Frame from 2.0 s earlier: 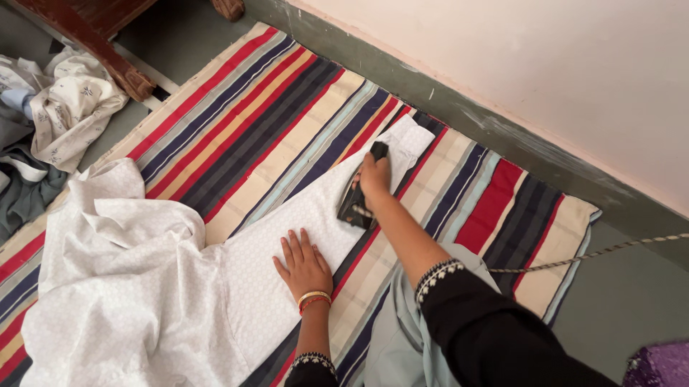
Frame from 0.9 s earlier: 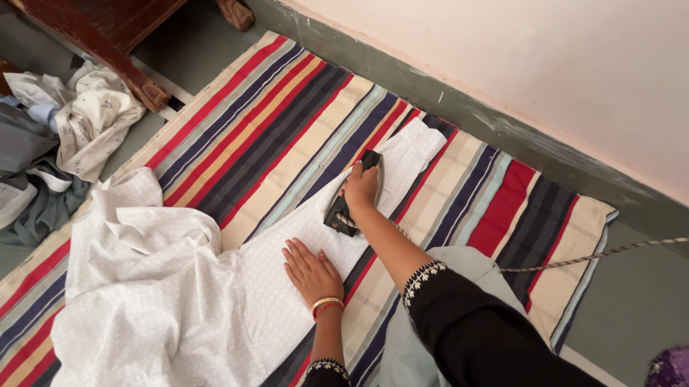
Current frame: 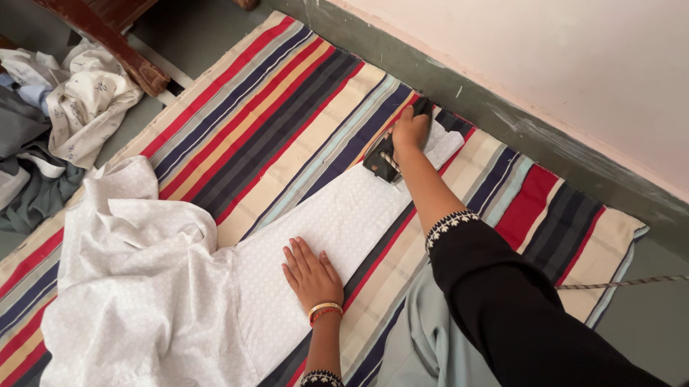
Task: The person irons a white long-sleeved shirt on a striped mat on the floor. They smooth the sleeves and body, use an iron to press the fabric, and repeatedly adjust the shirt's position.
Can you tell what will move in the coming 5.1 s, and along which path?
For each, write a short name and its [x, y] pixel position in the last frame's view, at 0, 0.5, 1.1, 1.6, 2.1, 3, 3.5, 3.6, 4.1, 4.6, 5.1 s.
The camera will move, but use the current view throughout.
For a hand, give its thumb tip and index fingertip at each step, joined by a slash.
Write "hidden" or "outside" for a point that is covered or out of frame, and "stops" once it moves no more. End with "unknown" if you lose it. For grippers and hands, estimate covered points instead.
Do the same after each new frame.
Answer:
black corded iron: [396, 144] [369, 182] [332, 253] [319, 257] [287, 270] [282, 335] [278, 298] [274, 291] [271, 270] [308, 240] [334, 275]
white long-sleeved shirt: [151, 292] [151, 292] [151, 292] [151, 292] [151, 292] [156, 315] [157, 311] [157, 313] [151, 315] [145, 319] [146, 306]
left hand: [322, 253]/[297, 238] [313, 258]/[293, 239] [270, 301]/[247, 283] [261, 316]/[233, 307] [210, 298]/[224, 291] [221, 282]/[227, 275] [225, 284]/[231, 276] [225, 283]/[230, 276] [223, 285]/[230, 276] [237, 282]/[243, 276] [256, 282]/[259, 276]
right hand: [409, 106]/[404, 116] [373, 144]/[372, 153] [304, 230]/[314, 232] [284, 255]/[303, 239] [263, 281]/[277, 258] [265, 357]/[281, 332] [250, 305]/[272, 286] [246, 297]/[271, 280] [245, 278]/[266, 259] [283, 230]/[299, 213] [315, 281]/[333, 261]

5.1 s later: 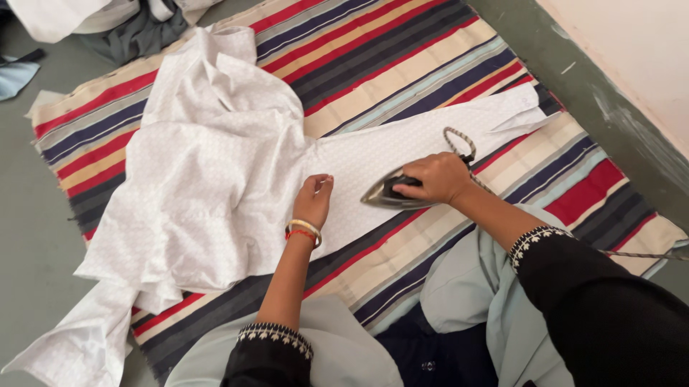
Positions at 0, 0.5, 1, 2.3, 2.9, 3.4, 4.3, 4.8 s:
black corded iron: [411, 188] [429, 140] [423, 120] [450, 175] [605, 137] [637, 118] [623, 139] [627, 147]
left hand: [329, 177]/[325, 177] [378, 211]/[360, 179] [392, 194]/[364, 167] [393, 202]/[365, 202] [504, 191]/[472, 184] [506, 193]/[492, 191] [548, 162]/[541, 155] [576, 157]/[585, 142]
right hand: [394, 187]/[411, 178] [410, 129]/[433, 130] [401, 114]/[423, 109] [457, 151]/[452, 158] [652, 162]/[606, 163] [621, 142]/[622, 138] [573, 148]/[579, 147] [574, 155]/[626, 157]

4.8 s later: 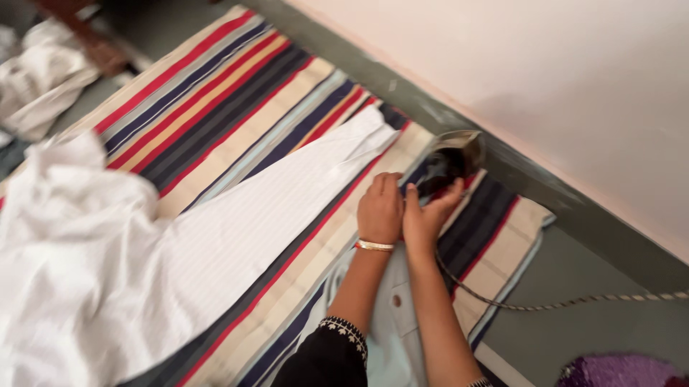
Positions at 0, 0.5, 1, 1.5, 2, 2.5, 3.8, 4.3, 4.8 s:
black corded iron: [448, 167] [458, 177] stops
white long-sleeved shirt: [81, 269] [81, 269] [104, 283] [87, 291] [169, 250] [174, 217] [243, 184] [238, 207] [267, 196]
left hand: [398, 190]/[400, 175] [231, 305]/[217, 284] [120, 386]/[82, 370] [163, 311]/[159, 306] [239, 249]/[234, 244] [164, 222]/[152, 185] [109, 304]/[62, 295] outside [113, 177]/[114, 174]
right hand: [408, 184]/[455, 173] [243, 311]/[244, 268] [186, 355]/[163, 339] [124, 293]/[87, 282] [246, 319]/[265, 295] [204, 260]/[202, 245] [318, 91]/[300, 88] [303, 103]/[291, 71] [266, 86]/[258, 77]

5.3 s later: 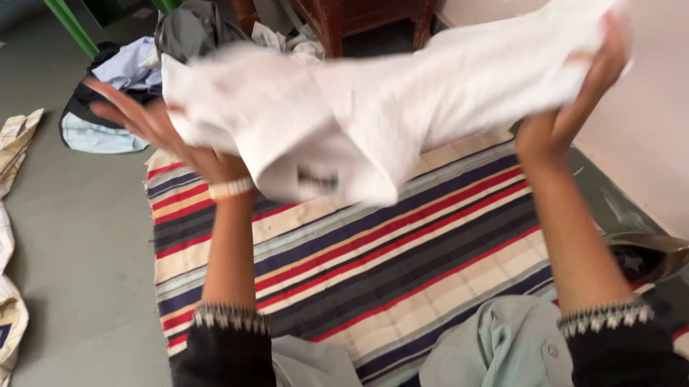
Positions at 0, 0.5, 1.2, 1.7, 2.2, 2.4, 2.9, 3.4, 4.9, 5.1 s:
white long-sleeved shirt: [366, 102] [373, 170] [378, 168] [376, 173] [341, 49] [329, 21] [337, 152] [344, 166] [359, 200] [360, 194]
left hand: [193, 107]/[176, 100] [308, 264]/[297, 257] [315, 268]/[321, 251] [321, 282]/[312, 275] [245, 90]/[237, 64] [199, 84]/[192, 35] [300, 272]/[303, 258] [309, 303]/[315, 300] [267, 201]/[261, 208] [267, 206]/[245, 201]
right hand: [549, 72]/[577, 31] [495, 220]/[497, 203] [439, 250]/[440, 241] [492, 243]/[478, 221] [450, 34]/outside [468, 14]/outside [467, 206]/[444, 187] [478, 239]/[452, 222] [425, 150]/[440, 147] [433, 146]/[447, 141]

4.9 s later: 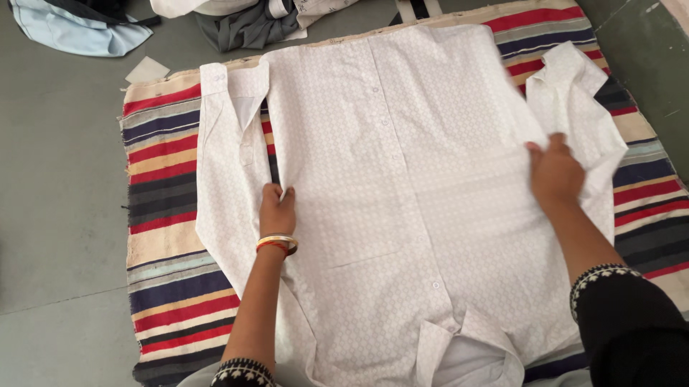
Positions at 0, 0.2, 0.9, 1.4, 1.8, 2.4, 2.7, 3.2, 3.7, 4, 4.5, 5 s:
white long-sleeved shirt: [409, 188] [412, 181] [408, 179] [409, 182] [409, 182] [409, 182] [409, 182] [409, 182] [412, 191] [412, 192] [424, 193] [421, 189]
left hand: [292, 189]/[283, 196] [293, 198]/[261, 187] [290, 89]/[264, 88] [365, 90]/[347, 67] [329, 86]/[306, 68] [380, 167]/[354, 141] [321, 184]/[284, 169] [364, 211]/[336, 182] [258, 207]/[240, 182] [234, 212]/[235, 183] [287, 186]/[269, 195] [285, 204]/[260, 185]
right hand: [528, 144]/[552, 141] [540, 139]/[564, 134] [504, 64]/[522, 61] [396, 81]/[386, 65] [442, 60]/[454, 42] [485, 128]/[505, 104] [514, 157]/[538, 136] [464, 203]/[484, 173] [463, 203]/[489, 176] [341, 222]/[345, 190] [283, 193]/[287, 163] [288, 184]/[294, 158]

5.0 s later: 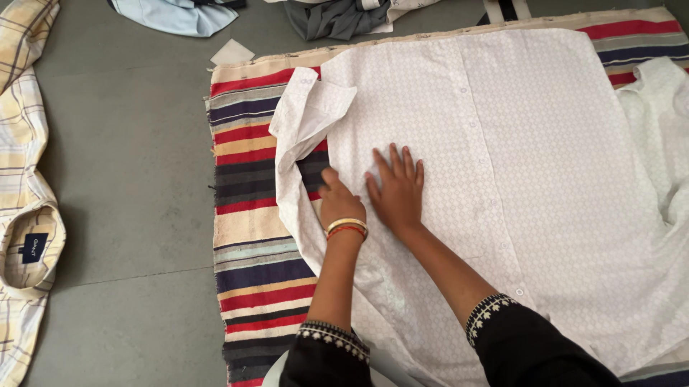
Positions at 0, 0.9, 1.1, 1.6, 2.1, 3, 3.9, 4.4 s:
white long-sleeved shirt: [490, 191] [466, 183] [466, 183] [466, 183] [466, 183] [466, 183] [466, 183] [491, 203]
left hand: [358, 195]/[334, 173] [353, 86]/[345, 65] [375, 99]/[383, 80] [503, 87]/[479, 60] [515, 96]/[492, 67] [585, 284]/[562, 246] [377, 236]/[354, 212] [312, 218]/[299, 208]
right hand: [367, 175]/[375, 148] [395, 56]/[407, 32] [414, 86]/[415, 62] [501, 56]/[512, 33] [555, 126]/[579, 101] [592, 277]/[630, 248] [436, 290]/[439, 243] [415, 206]/[434, 172]

